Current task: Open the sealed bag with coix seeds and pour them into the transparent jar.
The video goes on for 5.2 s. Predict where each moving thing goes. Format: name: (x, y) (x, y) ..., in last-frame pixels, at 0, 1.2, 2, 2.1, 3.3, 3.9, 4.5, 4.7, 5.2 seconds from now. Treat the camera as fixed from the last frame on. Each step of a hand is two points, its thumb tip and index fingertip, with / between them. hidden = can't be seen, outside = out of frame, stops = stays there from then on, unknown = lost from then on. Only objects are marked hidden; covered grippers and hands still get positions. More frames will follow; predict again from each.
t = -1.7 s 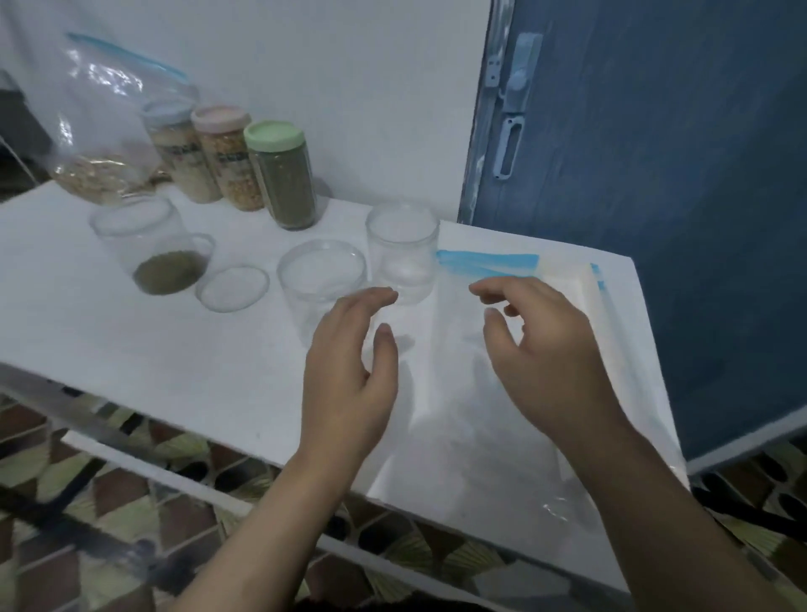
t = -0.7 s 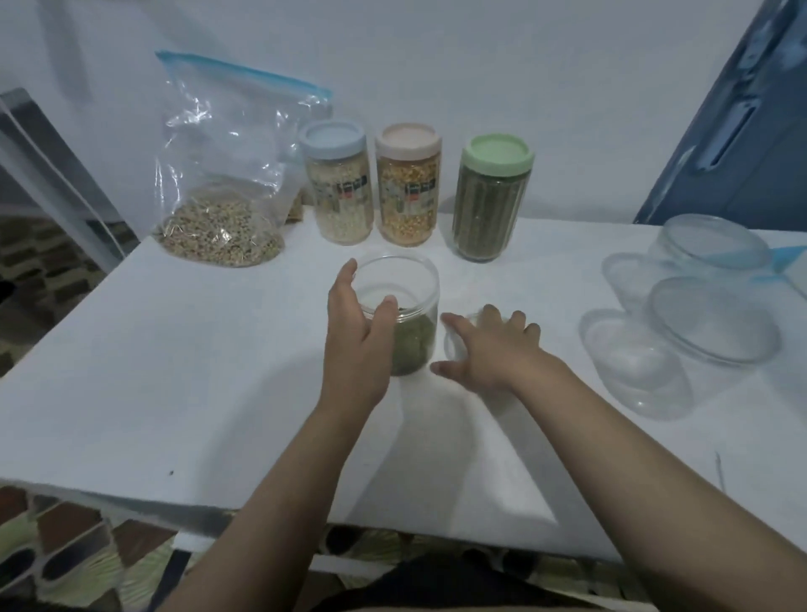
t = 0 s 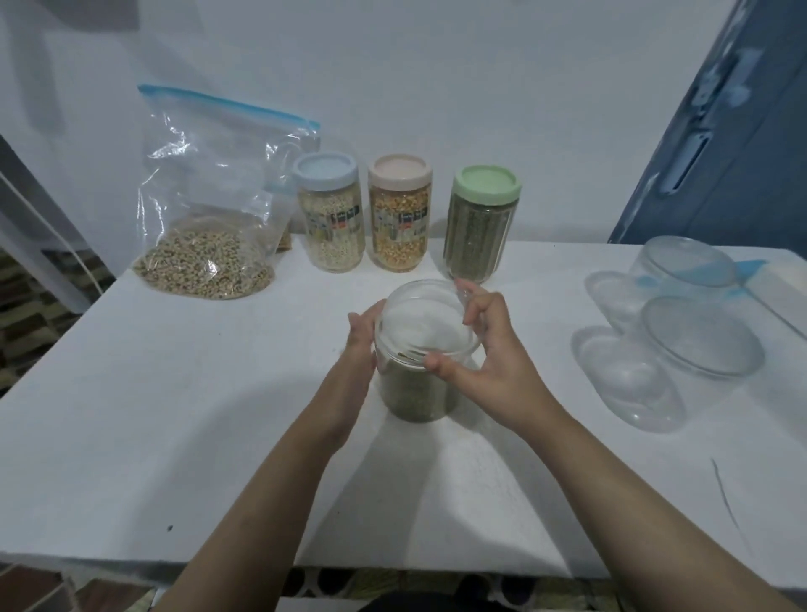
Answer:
clear jar with green beans: (421, 376) (426, 368) (425, 365) (425, 364) (335, 289) (332, 280) stops
clear round lid: (427, 321) (426, 318) (425, 317) (426, 316) (330, 247) stops
transparent plastic jar: (677, 367) (677, 367) (677, 367) (677, 367) (677, 367) (677, 367) (677, 367) (677, 367) (601, 370)
clear round lid: (701, 336) (701, 336) (701, 336) (701, 336) (701, 336) (701, 336) (701, 336) (701, 336) (612, 334)
left hand: (369, 299)/(399, 294) (416, 377)/(400, 302) (426, 370)/(400, 299) (423, 369)/(401, 297) (337, 288)/(318, 243) (349, 292)/(311, 252) (671, 343)/(633, 292) (696, 353)/(642, 307) (649, 404)/(588, 321)
right hand: (419, 356)/(460, 322) (427, 352)/(410, 306) (483, 300)/(471, 285) (484, 304)/(462, 299) (341, 261)/(343, 240) (429, 270)/(426, 255) (762, 333)/(753, 298) (740, 350)/(725, 324) (615, 391)/(642, 330)

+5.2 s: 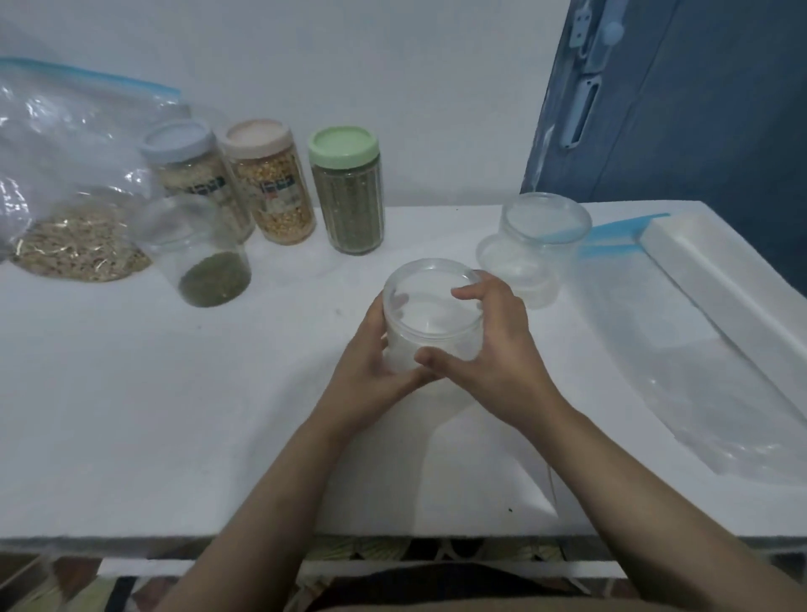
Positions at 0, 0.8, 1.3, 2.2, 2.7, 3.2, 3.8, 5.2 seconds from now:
transparent plastic jar: (432, 334) (389, 337) (380, 330) (207, 326) (190, 326) (172, 313) stops
clear round lid: (435, 298) (386, 301) (375, 292) (314, 275) (304, 341) stops
blue-zip bag of coix seeds: (76, 177) (76, 177) (76, 177) (76, 177) (76, 177) (76, 177) (85, 184) outside
left hand: (453, 366)/(412, 285) (393, 367)/(358, 283) (381, 362)/(352, 281) (198, 354)/(192, 289) (158, 344)/(164, 283) outside (8, 172)/(11, 168) outside
right hand: (413, 355)/(454, 292) (425, 311)/(448, 242) (393, 316)/(429, 231) (328, 237)/(331, 251) (304, 298)/(300, 297) outside (103, 187)/(135, 190) outside

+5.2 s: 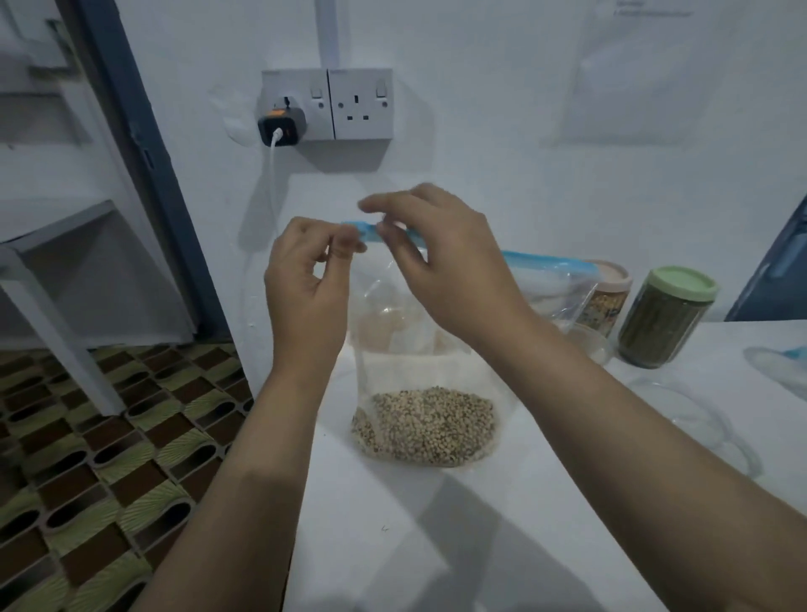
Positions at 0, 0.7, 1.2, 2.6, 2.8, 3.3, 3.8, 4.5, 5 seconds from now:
blue-zip bag of coix seeds: (426, 353) (423, 345) (428, 360) (412, 390) (413, 387) (449, 338) (447, 341) (449, 312) (440, 315)
left hand: (345, 221)/(367, 237) (275, 233)/(298, 247) (311, 277)/(329, 293) (372, 425)/(382, 427) (368, 358)/(356, 340) (338, 293)/(341, 299) (343, 274)/(360, 284) (396, 210)/(415, 223) (346, 389)/(360, 388)
right hand: (380, 223)/(360, 207) (563, 246)/(553, 234) (555, 274)/(551, 277) (479, 377)/(468, 360) (502, 441)/(502, 398) (542, 302)/(527, 311) (553, 282)/(572, 261) (449, 193)/(466, 165) (443, 174)/(445, 186)

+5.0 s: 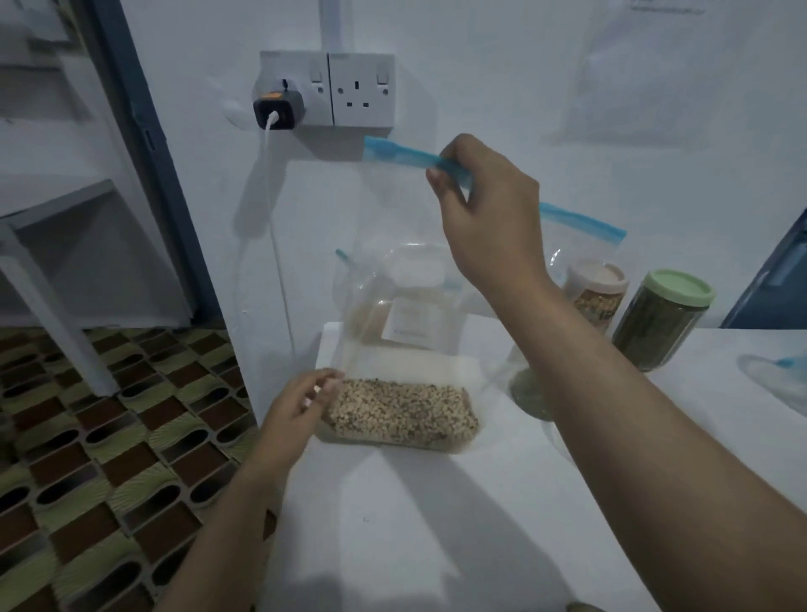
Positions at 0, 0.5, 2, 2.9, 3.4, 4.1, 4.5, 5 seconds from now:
blue-zip bag of coix seeds: (429, 309) (437, 309) (471, 337) (522, 303) (569, 296) (615, 300) (621, 290) (615, 285)
left hand: (333, 380)/(347, 379) (336, 373)/(340, 398) (317, 308)/(313, 337) (346, 260)/(366, 267) (362, 216)/(392, 222) (430, 159)/(462, 168) (457, 139)/(487, 146) (464, 121)/(485, 126)
right hand: (437, 165)/(438, 177) (462, 168)/(461, 178) (580, 231)/(579, 254) (714, 225)/(673, 245) (771, 223)/(734, 245) (778, 257)/(761, 273) (765, 260)/(751, 268) (768, 261)/(751, 267)

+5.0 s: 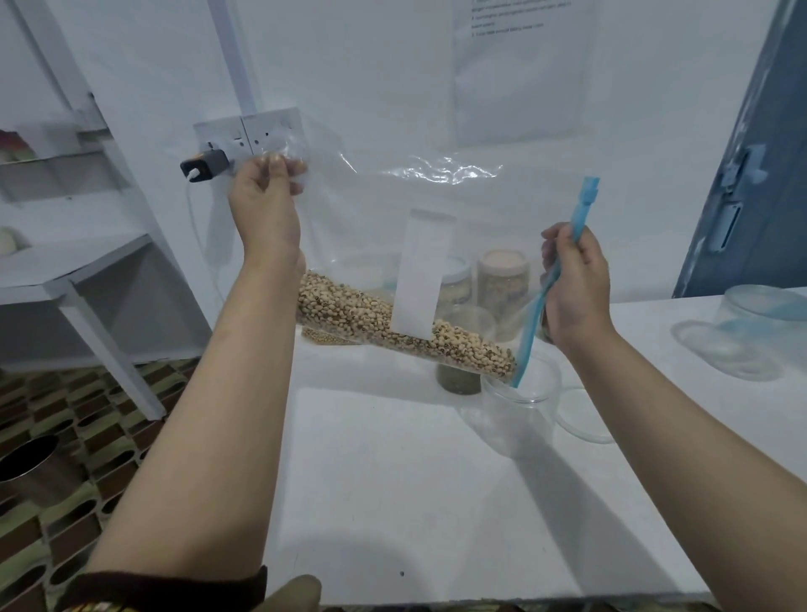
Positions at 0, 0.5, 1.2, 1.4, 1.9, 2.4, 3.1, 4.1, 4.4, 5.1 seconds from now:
blue-zip bag of coix seeds: (426, 265) (431, 264) (428, 259) (427, 256) (431, 259) (436, 260) (434, 261) (444, 254) (439, 252) (445, 259)
left hand: (274, 162)/(288, 163) (282, 145)/(296, 146) (279, 135)/(295, 136) (278, 133)/(293, 134) (286, 127)/(301, 128) (301, 123)/(312, 121) (310, 118)/(317, 119) (321, 112)/(331, 119) (325, 107)/(336, 110) (356, 194)/(346, 124)
right hand: (562, 230)/(544, 236) (569, 232)/(553, 234) (567, 225)/(551, 227) (568, 224)/(551, 226) (573, 228)/(556, 230) (576, 237)/(561, 235) (584, 238)/(577, 230) (587, 217)/(598, 205) (563, 201)/(570, 206) (583, 223)/(566, 217)

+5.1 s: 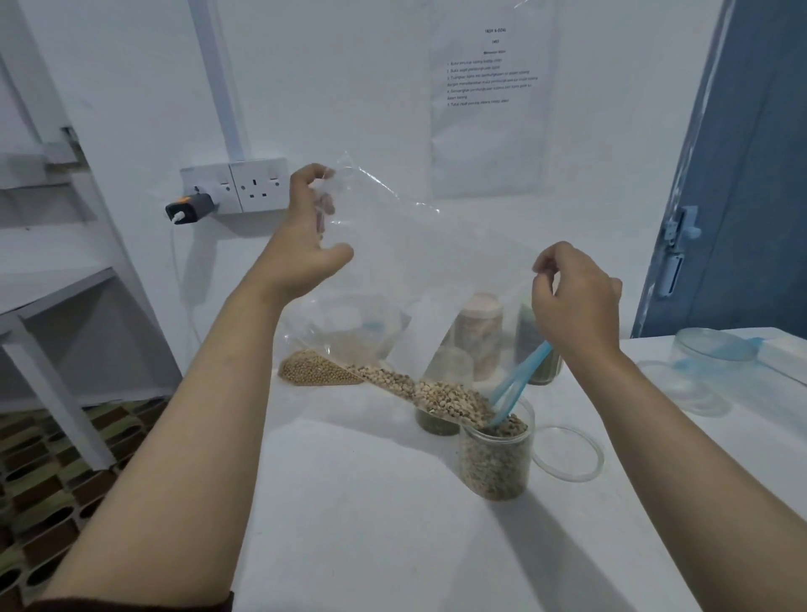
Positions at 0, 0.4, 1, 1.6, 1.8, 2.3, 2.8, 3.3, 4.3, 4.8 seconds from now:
blue-zip bag of coix seeds: (429, 305) (427, 305) (426, 307) (437, 291) (440, 286) (448, 284) (486, 288) (506, 288) (534, 286) (529, 282)
left hand: (345, 244)/(338, 182) (328, 228)/(304, 232) (313, 245)/(329, 271) (337, 283)/(335, 260) (340, 270)/(337, 254) (361, 286)/(334, 286) (423, 306)/(407, 297) (455, 344)/(423, 285) (468, 321)/(477, 316) (463, 315)/(471, 307)
right hand: (552, 275)/(537, 269) (555, 276)/(542, 274) (550, 280)/(536, 275) (567, 282)/(560, 276) (573, 276)/(566, 271) (591, 292)/(584, 288) (613, 307)/(603, 303) (626, 319)/(621, 314) (640, 305)/(635, 308) (637, 302)/(634, 302)

